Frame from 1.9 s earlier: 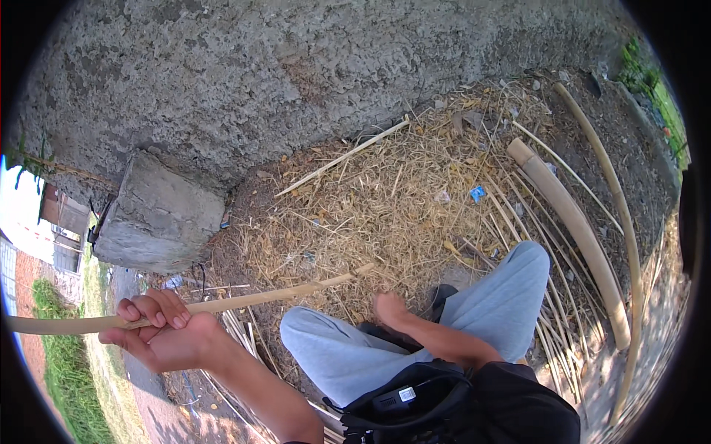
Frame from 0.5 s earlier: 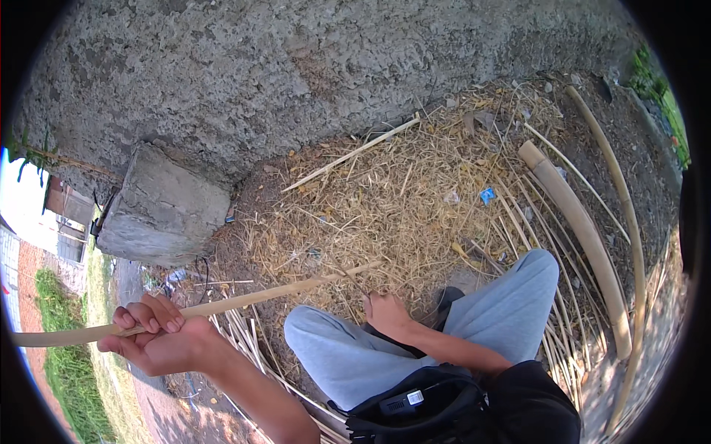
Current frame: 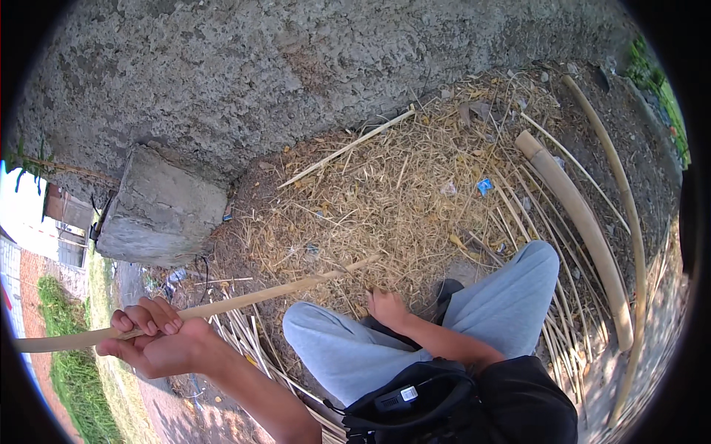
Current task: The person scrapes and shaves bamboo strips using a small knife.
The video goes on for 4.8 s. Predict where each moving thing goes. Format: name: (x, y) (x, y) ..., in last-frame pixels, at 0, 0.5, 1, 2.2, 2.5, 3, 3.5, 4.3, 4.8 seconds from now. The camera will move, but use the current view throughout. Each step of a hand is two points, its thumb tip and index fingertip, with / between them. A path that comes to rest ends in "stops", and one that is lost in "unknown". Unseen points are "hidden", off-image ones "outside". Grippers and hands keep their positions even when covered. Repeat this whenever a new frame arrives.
wide bamboo strip: (206, 310) (199, 306) (191, 302) (193, 308) (160, 368) (189, 362) (239, 346) (250, 296) (281, 310)
machete with wooden handle: (362, 284) (396, 279) (387, 275) (396, 276) (394, 268) (395, 232) (599, 262) hidden hidden
left hand: (100, 352)/(127, 326) (102, 342)/(131, 317) (99, 334)/(130, 309) (95, 337)/(127, 312) unknown
right hand: (371, 299)/(376, 300) (403, 295)/(404, 293) (398, 302)/(403, 302) (402, 302)/(405, 302) (406, 292)/(410, 295) (399, 259)/(404, 271) (591, 274)/(599, 268) (513, 340)/(517, 341) (526, 259)/(517, 251)

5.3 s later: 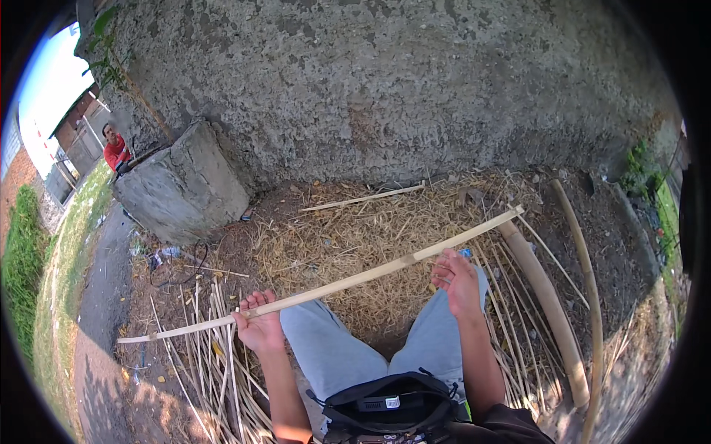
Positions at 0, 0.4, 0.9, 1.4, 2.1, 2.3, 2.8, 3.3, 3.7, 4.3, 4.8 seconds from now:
wide bamboo strip: (328, 290) (347, 304) (239, 281) hidden hidden hidden hidden hidden hidden hidden hidden
small green-handled knife: hidden hidden (466, 409) (466, 409) (466, 409) (462, 403) (476, 397) (515, 354) (510, 351) (509, 357) (521, 361)
left hand: (231, 310)/(243, 305) (222, 329)/(231, 326) (201, 388)/(207, 384) (261, 391)/(268, 394) (288, 389)/(291, 393) (291, 392)/(293, 395) (298, 393)/(299, 395) (302, 404)/(302, 406) (301, 416)/(301, 417) (314, 417)/(313, 417) (319, 414)/(318, 414)
right hand: (456, 255)/(446, 253) (438, 270)/(430, 276) (485, 286)/(472, 306) (479, 374)/(480, 380) (464, 416)/(472, 411) (462, 412)/(468, 408) (477, 402)/(478, 400) (515, 359)/(518, 353) (500, 354)/(502, 353) (504, 364)/(507, 360) (518, 364)/(521, 362)

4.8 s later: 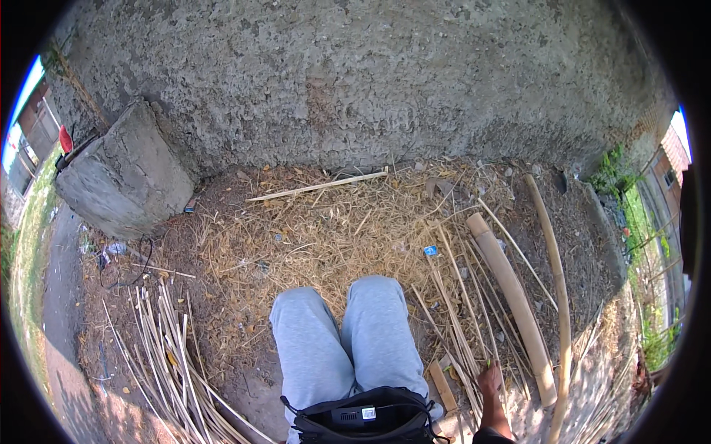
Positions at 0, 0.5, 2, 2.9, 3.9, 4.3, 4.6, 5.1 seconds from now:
small green-handled knife: (489, 363) (535, 349) (585, 333) (552, 251) (416, 242) (443, 182) (442, 167) (424, 179)
thin bamboo strip: (475, 316) (512, 284) (508, 297) (363, 279) (285, 253) (304, 205) (319, 205) (311, 219)
left hand: (283, 421)/(283, 420) (286, 423)/(286, 422) (248, 387)/(256, 390) (219, 368)/(184, 339) (168, 343)/(155, 340) (190, 257)/(178, 252) (244, 243)/(242, 234) (263, 247)/(261, 249)
right hand: (486, 366)/(489, 363) (534, 357)/(540, 344) (573, 323)/(570, 332) (509, 227)/(509, 231) (410, 249)/(395, 229) (424, 174)/(413, 170) (422, 154)/(408, 153) (413, 169)/(403, 176)

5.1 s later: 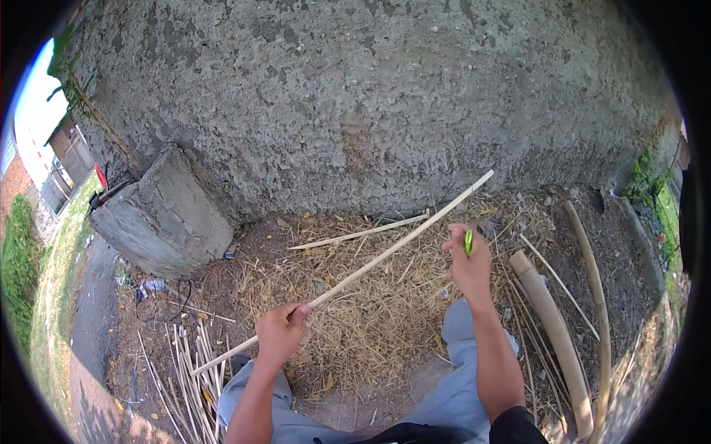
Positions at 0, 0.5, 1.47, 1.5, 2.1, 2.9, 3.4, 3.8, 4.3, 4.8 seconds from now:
small green-handled knife: (469, 236) (362, 294) (350, 289) (348, 293) (340, 304) (387, 268) (385, 279) (430, 245) (390, 276) (363, 296)
thin bamboo strip: (355, 275) (338, 274) (345, 281) (347, 280) (344, 278) (342, 291) (330, 308) (321, 329) (301, 354) (301, 358)
left hand: (307, 309)/(306, 311) (295, 316)/(293, 317) (303, 320)/(297, 321) (303, 320)/(298, 322) (299, 326)/(296, 327) (290, 339)/(287, 341) (270, 353)/(267, 352) (240, 388)/(237, 387) outside outside
right hand: (458, 229)/(448, 234) (368, 303)/(369, 291) (363, 302)/(369, 294) (365, 300)/(371, 291) (360, 301)/(367, 292) (399, 276)/(404, 268) (402, 279)/(406, 273) (424, 265)/(428, 263) (384, 297)/(387, 291) (371, 310)/(376, 297)

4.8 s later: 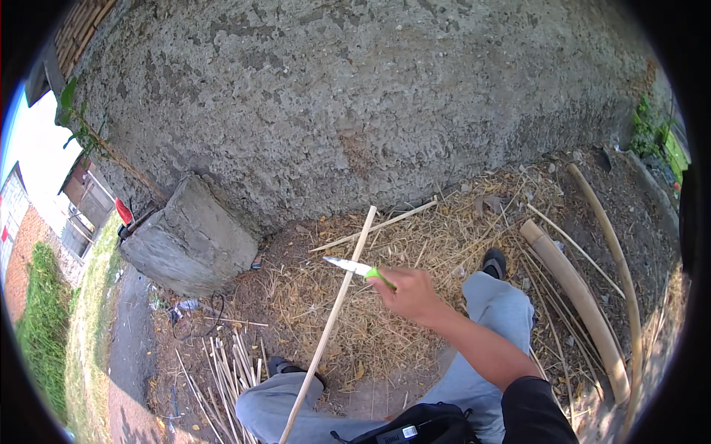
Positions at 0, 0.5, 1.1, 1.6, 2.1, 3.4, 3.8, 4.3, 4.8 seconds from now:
small green-handled knife: (367, 271) (367, 271) (384, 263) (412, 248) (342, 339) (419, 220) (354, 304) (363, 295) (356, 283)
thin bamboo strip: (323, 341) (329, 350) (339, 360) (360, 336) (326, 322) (331, 351) (248, 344) (227, 193) (278, 194)
left hand: outside outside outside (335, 377)/(328, 374) (317, 372)/(326, 376) (299, 400)/(294, 399) (279, 339)/(273, 336) (318, 284)/(268, 260) (316, 265)/(311, 256)
right hand: (374, 282)/(378, 271) (379, 273)/(384, 268) (366, 283)/(365, 293) (386, 260)/(382, 269) (358, 339)/(355, 323) (406, 241)/(412, 247) (353, 322)/(355, 296) (353, 307)/(355, 307) (353, 295)/(351, 294)

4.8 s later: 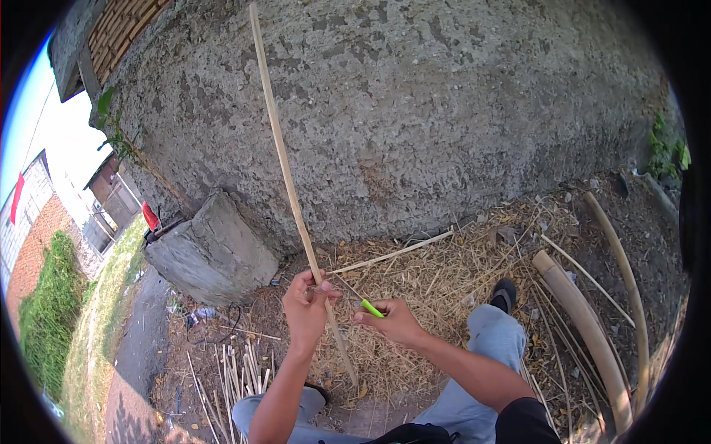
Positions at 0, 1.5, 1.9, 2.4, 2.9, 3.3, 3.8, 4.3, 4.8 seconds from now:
small green-handled knife: (363, 302) (351, 341) (354, 359) (361, 351) (377, 311) (394, 301) (424, 274) (370, 332) (341, 365)
thin bamboo strip: (298, 216) (355, 326) (352, 347) (357, 344) (358, 355) (354, 370) (353, 385) (346, 357) (340, 350)
left hand: (327, 282)/(323, 274) (323, 389)/(326, 390) (323, 403)/(335, 406) (324, 408)/(328, 419) (316, 424)/(318, 437) (299, 442)/outside outside (305, 422)/(311, 429) (313, 411)/(323, 423)
right hand: (359, 313)/(358, 312) (359, 350)/(364, 340) (358, 367)/(362, 357) (366, 359)/(370, 348) (381, 328)/(385, 320) (397, 303)/(401, 298) (421, 281)/(426, 286) (374, 339)/(375, 338) (352, 371)/(355, 360)

